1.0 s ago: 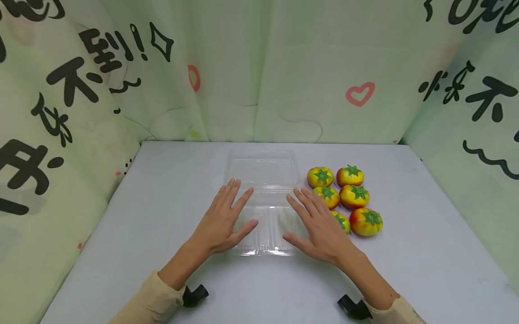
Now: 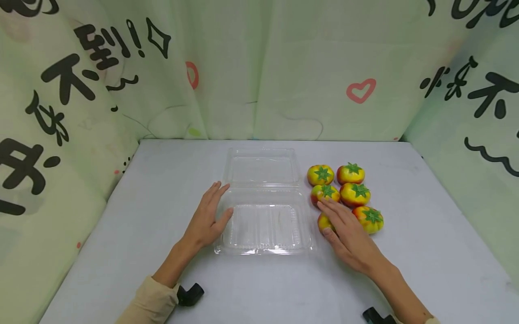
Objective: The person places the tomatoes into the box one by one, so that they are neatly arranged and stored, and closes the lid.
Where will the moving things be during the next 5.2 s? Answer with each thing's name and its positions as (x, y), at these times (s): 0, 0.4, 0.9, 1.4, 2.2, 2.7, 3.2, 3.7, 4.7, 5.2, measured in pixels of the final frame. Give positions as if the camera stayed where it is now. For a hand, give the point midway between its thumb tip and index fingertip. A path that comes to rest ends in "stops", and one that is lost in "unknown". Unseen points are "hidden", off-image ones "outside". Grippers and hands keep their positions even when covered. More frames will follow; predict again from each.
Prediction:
red-yellow tomato: (331, 222) (331, 223) (332, 223) (333, 223) (333, 208) (323, 201) (309, 196) (292, 197) (265, 198) (255, 203)
right hand: (325, 216) (326, 222) (332, 224) (331, 224) (333, 210) (322, 203) (309, 198) (292, 198) (267, 199) (259, 202)

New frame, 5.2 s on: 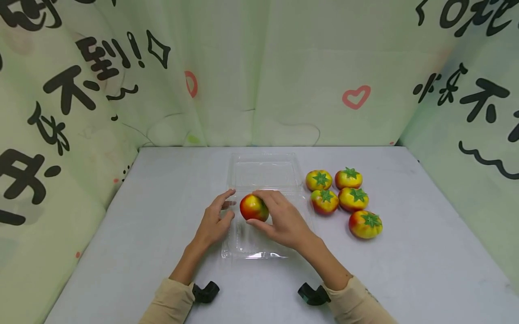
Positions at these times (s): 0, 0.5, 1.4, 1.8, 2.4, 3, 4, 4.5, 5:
red-yellow tomato: (255, 208) (250, 210) (247, 211) stops
right hand: (258, 207) (253, 209) (251, 209) (256, 208) (267, 207) (284, 200) (312, 187) (321, 187) (324, 192)

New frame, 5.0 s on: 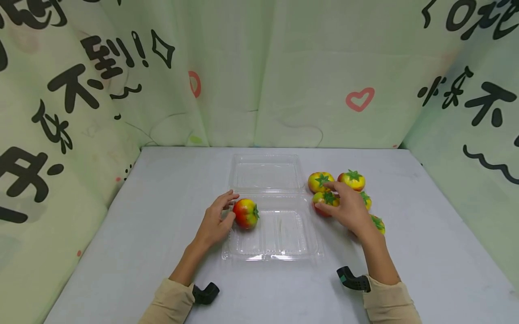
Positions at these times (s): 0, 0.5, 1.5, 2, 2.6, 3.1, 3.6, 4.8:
red-yellow tomato: (326, 202) (327, 201) (326, 202) (327, 200) (325, 196) (322, 195) (315, 195) (288, 207)
right hand: (327, 194) (328, 199) (328, 199) (329, 198) (328, 194) (325, 193) (316, 193) (290, 205)

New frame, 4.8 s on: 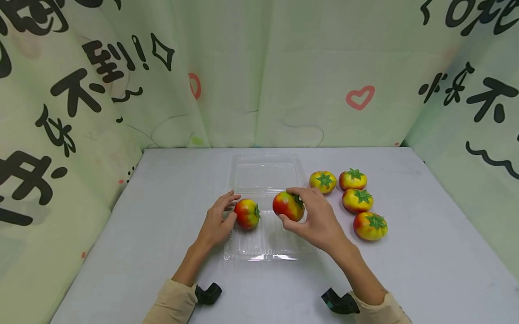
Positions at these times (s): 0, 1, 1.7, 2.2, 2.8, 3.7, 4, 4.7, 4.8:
red-yellow tomato: (288, 206) (269, 220) (255, 232) (251, 236) stops
right hand: (290, 205) (271, 216) (257, 230) (253, 233) (254, 232) (254, 235) (261, 226) (291, 207) (291, 207)

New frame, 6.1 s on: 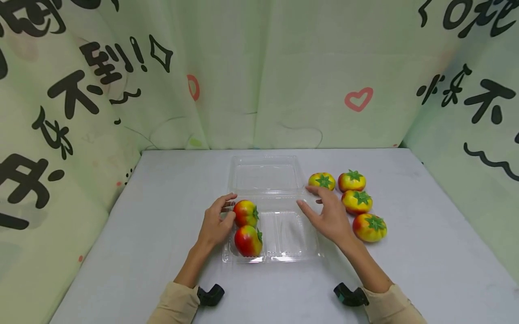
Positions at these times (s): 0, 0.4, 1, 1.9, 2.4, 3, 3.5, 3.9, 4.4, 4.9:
right hand: (309, 195) (314, 191) (319, 186) (322, 180) (322, 178) (323, 180) (325, 180) stops

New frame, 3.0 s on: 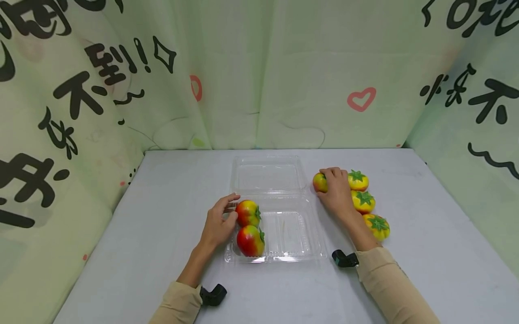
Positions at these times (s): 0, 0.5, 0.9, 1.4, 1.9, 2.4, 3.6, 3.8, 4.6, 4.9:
red-yellow tomato: (324, 183) (325, 182) (326, 183) (328, 183) (328, 185) (328, 186) (322, 188) (319, 187) (307, 188) (303, 190)
right hand: (325, 180) (327, 181) (329, 181) (330, 181) (330, 183) (329, 185) (324, 187) (322, 186) (310, 188) (305, 189)

